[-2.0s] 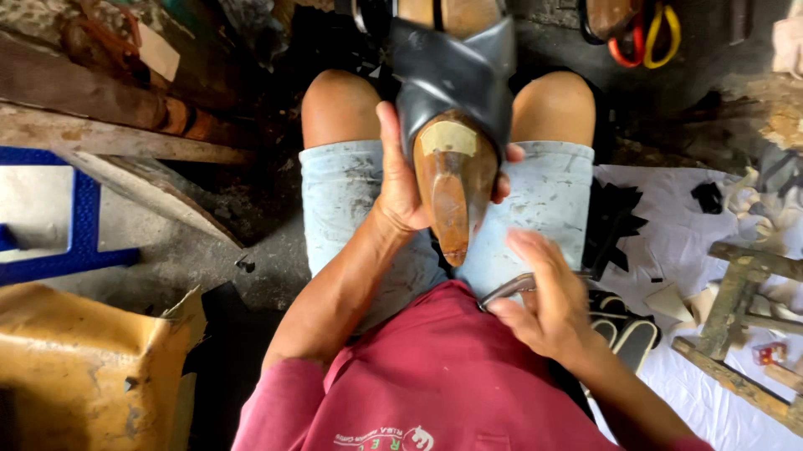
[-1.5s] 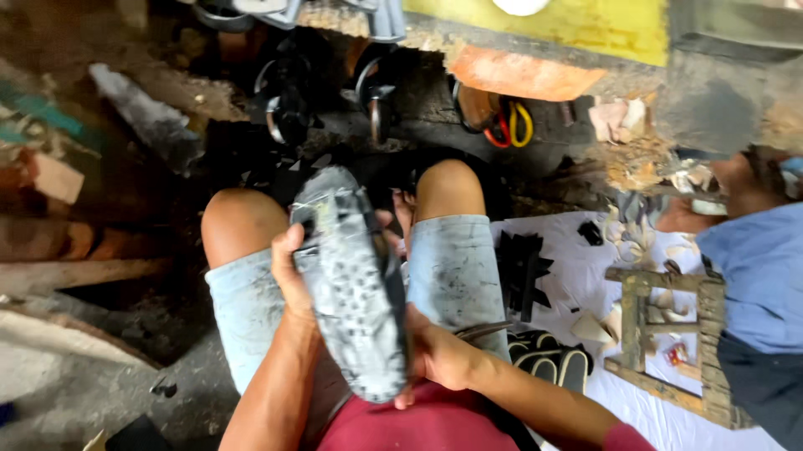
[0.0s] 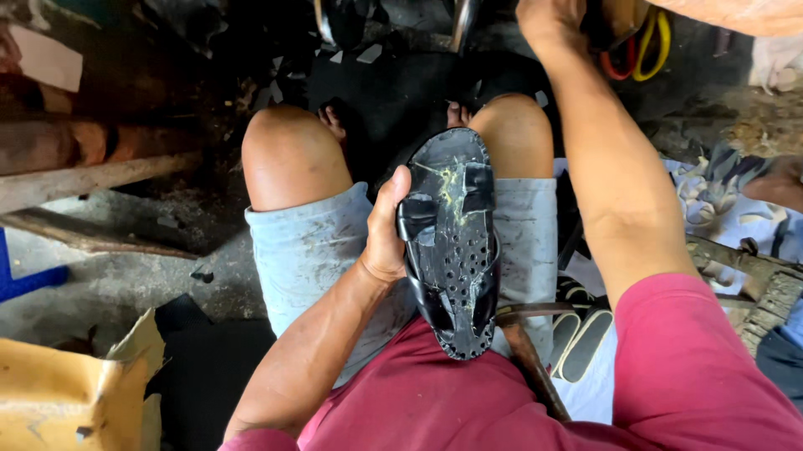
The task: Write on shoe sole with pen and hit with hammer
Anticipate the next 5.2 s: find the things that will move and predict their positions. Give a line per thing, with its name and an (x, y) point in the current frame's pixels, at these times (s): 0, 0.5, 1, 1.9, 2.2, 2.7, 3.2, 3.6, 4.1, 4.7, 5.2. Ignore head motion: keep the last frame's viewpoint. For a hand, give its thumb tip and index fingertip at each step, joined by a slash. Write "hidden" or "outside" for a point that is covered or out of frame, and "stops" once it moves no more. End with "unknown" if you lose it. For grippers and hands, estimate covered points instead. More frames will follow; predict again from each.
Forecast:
black sandal on a wooden last: (452, 242) (468, 251) (442, 275) (446, 272) (440, 271) (441, 266) (440, 267) (439, 266) (440, 256) (438, 262) (436, 262)
thin yellow pen: hidden (609, 208) (512, 324) (475, 314) (459, 306) (458, 304) (466, 297) (465, 297) (485, 292) (511, 274) (513, 271)
left hand: (404, 170)/(458, 162) (423, 184)/(473, 176) (369, 240)/(439, 218) (380, 209)/(439, 223) (378, 206)/(432, 227) (381, 203)/(431, 223) (381, 202)/(434, 226) (380, 202)/(432, 227) (383, 200)/(435, 213) (379, 207)/(426, 205) (376, 207)/(424, 207)

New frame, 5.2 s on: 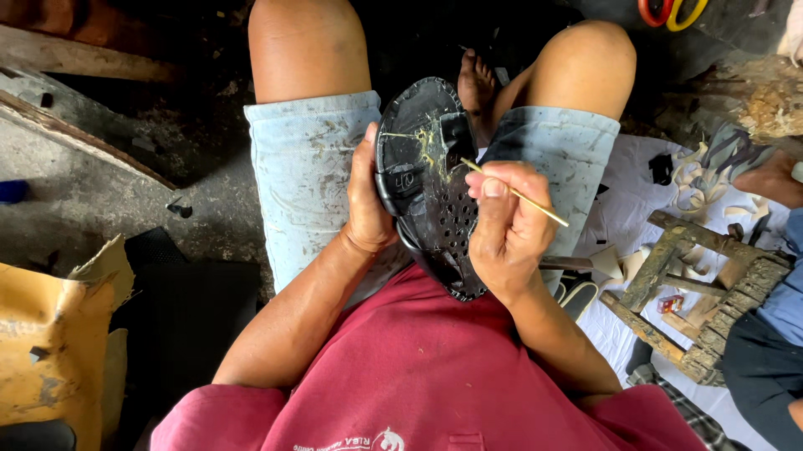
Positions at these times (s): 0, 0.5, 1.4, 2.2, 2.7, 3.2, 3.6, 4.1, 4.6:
black sandal on a wooden last: (429, 189) (430, 187) (439, 193) (431, 185) (491, 229) (469, 215) (470, 211) (481, 221) (474, 214)
thin yellow pen: (514, 192) (511, 185) (582, 165) hidden hidden hidden hidden hidden hidden
cobbler's hammer with wooden handle: (560, 263) (560, 263) (560, 263) (560, 263) (557, 304) (600, 230) (709, 270) (661, 243) (516, 295)
left hand: (371, 119)/(422, 128) (368, 120)/(418, 126) (374, 117)/(429, 126) (378, 128)/(433, 126) (544, 154)/(494, 157) (507, 153)/(496, 153) (489, 153)/(481, 155) (453, 108)/(506, 162) (415, 121)/(478, 173)
right hand: (495, 180)/(484, 167) (493, 176)/(483, 164) (565, 149)/(550, 132) outside (526, 329)/(548, 333) (533, 233)/(561, 227) (583, 258)/(612, 243) (564, 253)/(581, 222) (503, 292)/(518, 248)

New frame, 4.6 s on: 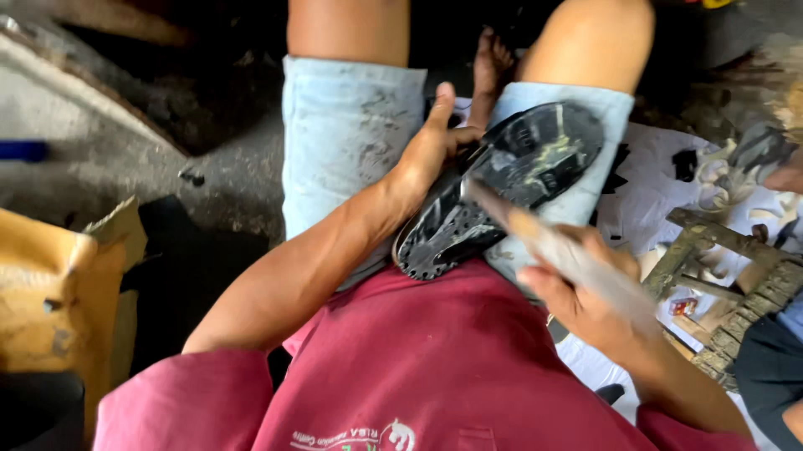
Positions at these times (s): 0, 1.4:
cobbler's hammer with wooden handle: (550, 248) (558, 278)
left hand: (442, 88)/(503, 146) (477, 88)/(491, 147)
right hand: (523, 267)/(541, 223) (532, 297)/(545, 288)

